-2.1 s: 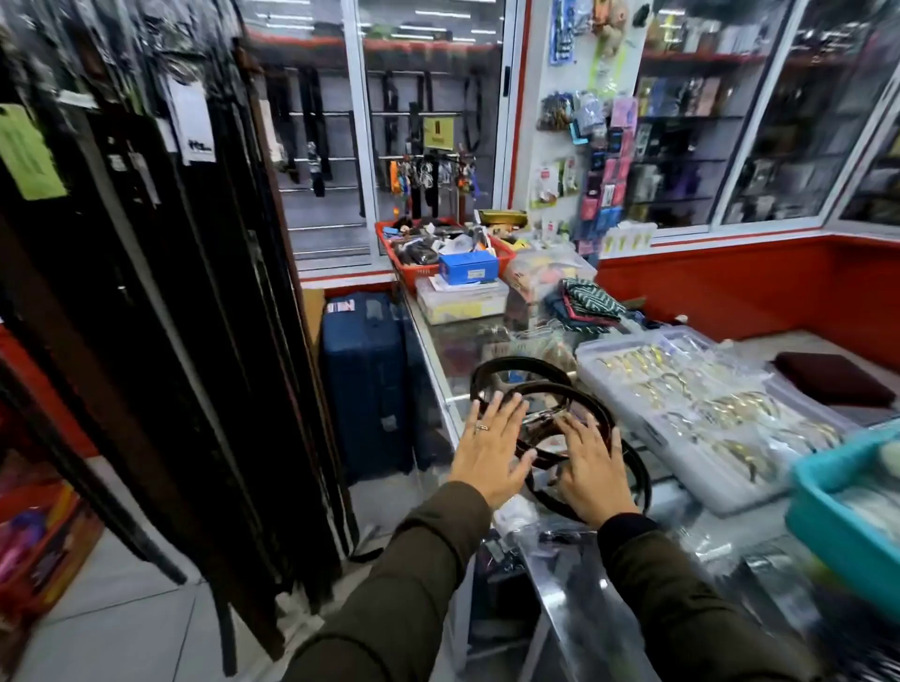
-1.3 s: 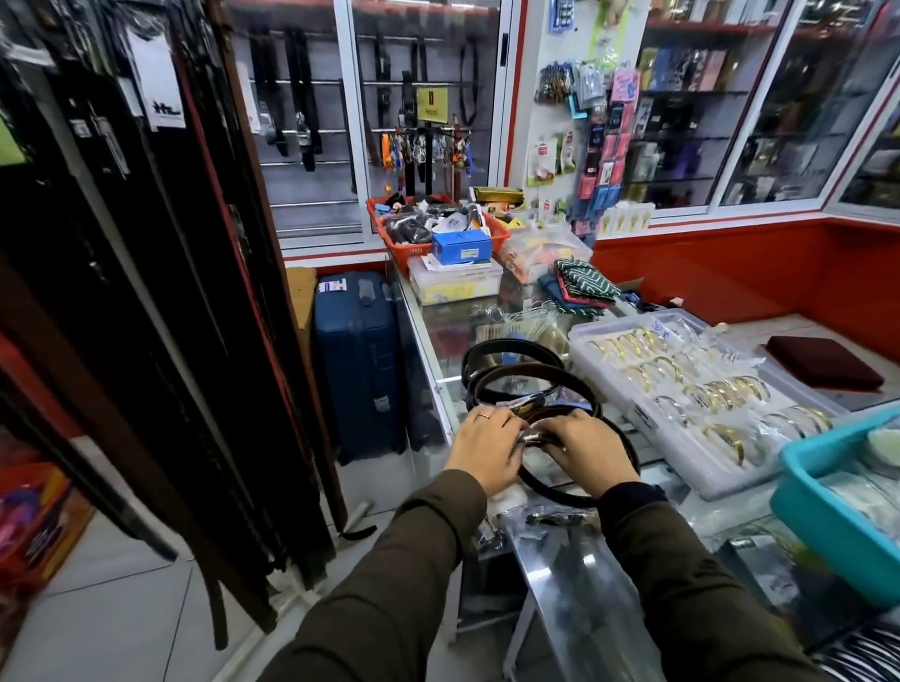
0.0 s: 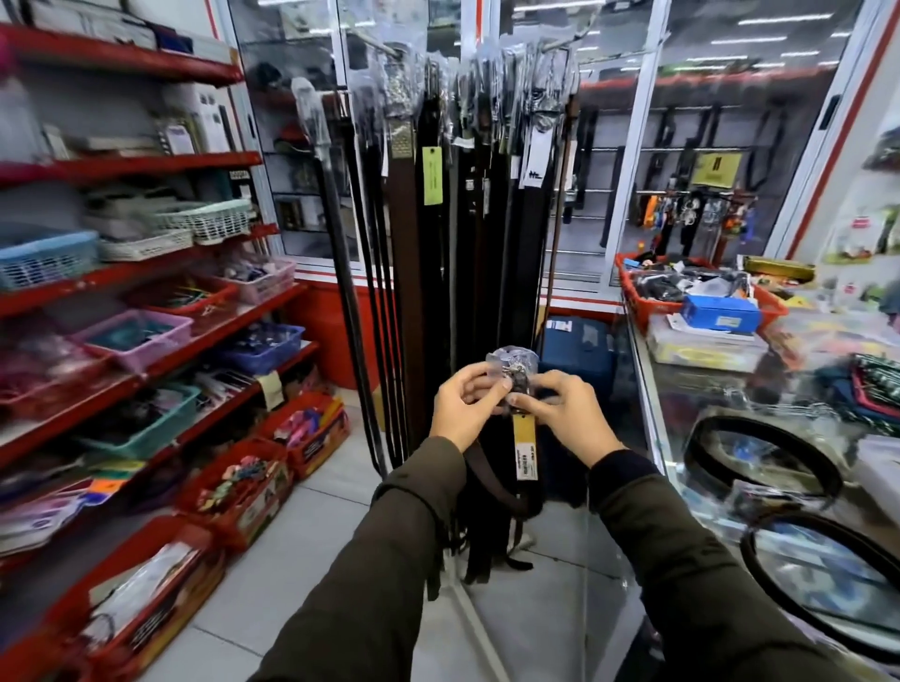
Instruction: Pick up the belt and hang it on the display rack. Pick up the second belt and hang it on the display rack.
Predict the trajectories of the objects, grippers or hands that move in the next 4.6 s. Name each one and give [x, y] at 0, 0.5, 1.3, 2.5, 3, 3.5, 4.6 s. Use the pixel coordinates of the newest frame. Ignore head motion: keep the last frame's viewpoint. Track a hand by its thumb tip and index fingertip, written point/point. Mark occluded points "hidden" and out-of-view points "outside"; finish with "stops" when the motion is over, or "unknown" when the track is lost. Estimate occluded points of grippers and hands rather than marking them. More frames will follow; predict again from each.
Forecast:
dark brown belt with yellow tag: [506, 443] [458, 426] [398, 283] [403, 310] stops
black belt with yellow and white tag: [830, 579] [830, 579] [830, 579] [830, 579] [830, 579] [830, 579] [723, 498]
left hand: [503, 384]/[503, 374] [456, 321]/[455, 312] [366, 116]/[363, 110] [397, 171]/[363, 131] [537, 319]/[522, 277] [708, 498]/[700, 450] [683, 495]/[690, 466]
right hand: [507, 400]/[513, 384] [467, 343]/[467, 321] [385, 132]/[391, 117] [464, 174]/[450, 145] [578, 329]/[588, 291] [760, 527]/[767, 495] [726, 545]/[722, 532]

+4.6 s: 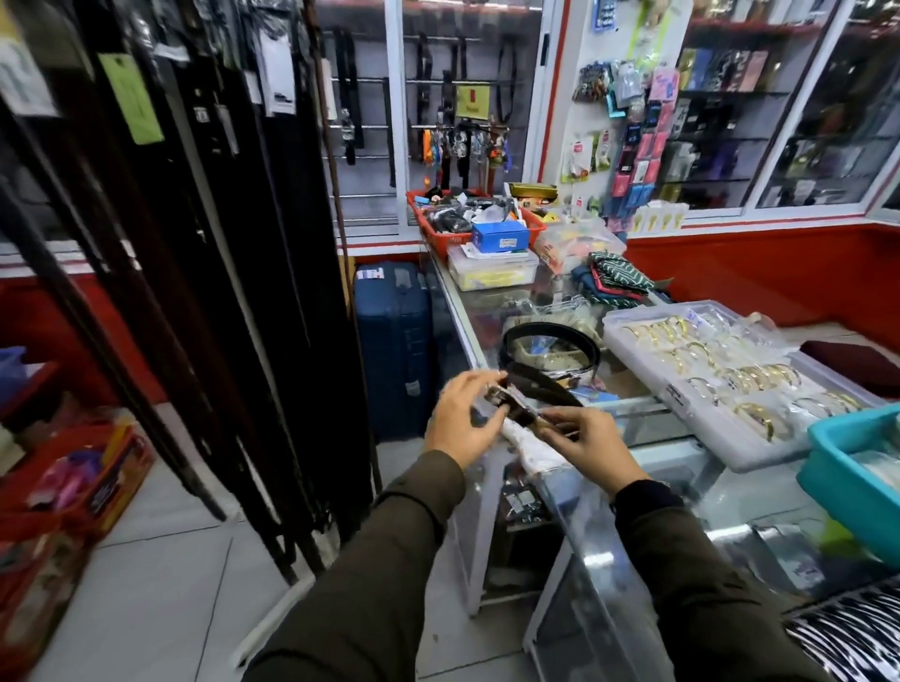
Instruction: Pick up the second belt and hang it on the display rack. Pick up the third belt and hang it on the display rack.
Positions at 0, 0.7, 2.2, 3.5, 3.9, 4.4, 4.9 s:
black belt with yellow and white tag: [532, 398] [372, 405] [18, 242] [154, 297] stops
black belt with tagged silver buckle: [550, 352] [550, 352] [550, 352] [550, 352] [550, 352] [552, 357] [493, 344]
left hand: [503, 405]/[504, 378] [360, 348]/[354, 341] outside [425, 329]/[417, 298] [526, 375]/[518, 344] [538, 377]/[534, 370] [474, 344]/[456, 314]
right hand: [541, 433]/[536, 423] [378, 361]/[371, 347] outside [451, 323]/[464, 288] [564, 382]/[563, 343] [584, 383]/[574, 374] [511, 368]/[509, 365]

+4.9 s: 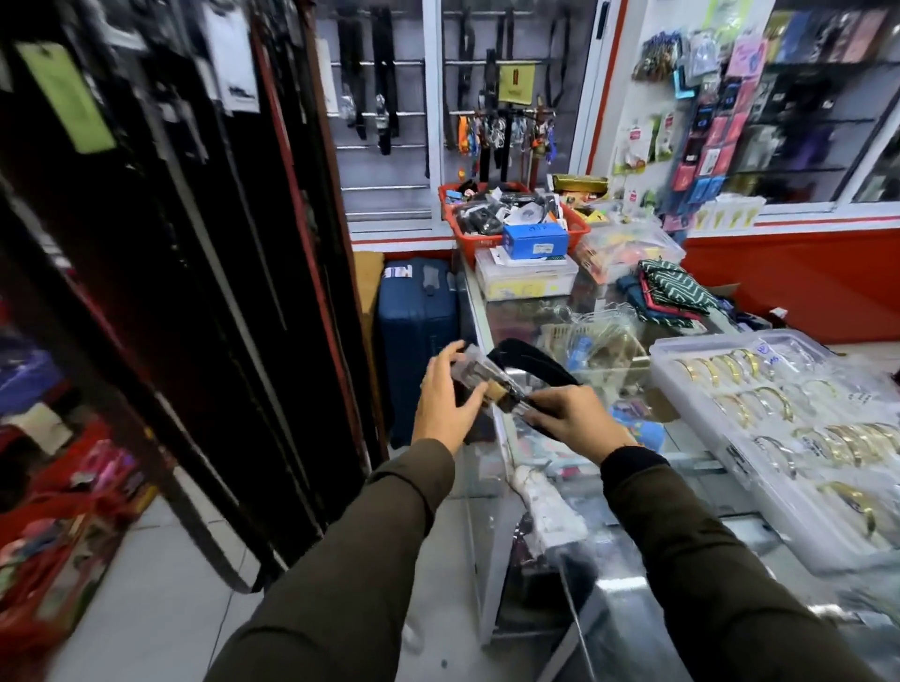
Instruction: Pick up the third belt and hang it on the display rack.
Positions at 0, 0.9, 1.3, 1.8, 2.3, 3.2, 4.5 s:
black belt with tagged silver buckle: [509, 380] [370, 376] [310, 299] [299, 212] [303, 229] [261, 204] [261, 204]
left hand: [483, 383]/[464, 345] [338, 289]/[323, 264] [246, 103]/[234, 88] outside [228, 16]/[213, 4] [222, 58]/outside outside
right hand: [526, 415]/[525, 409] [366, 307]/[367, 288] [290, 125]/[298, 108] outside [276, 30]/[275, 28] [246, 60]/outside outside

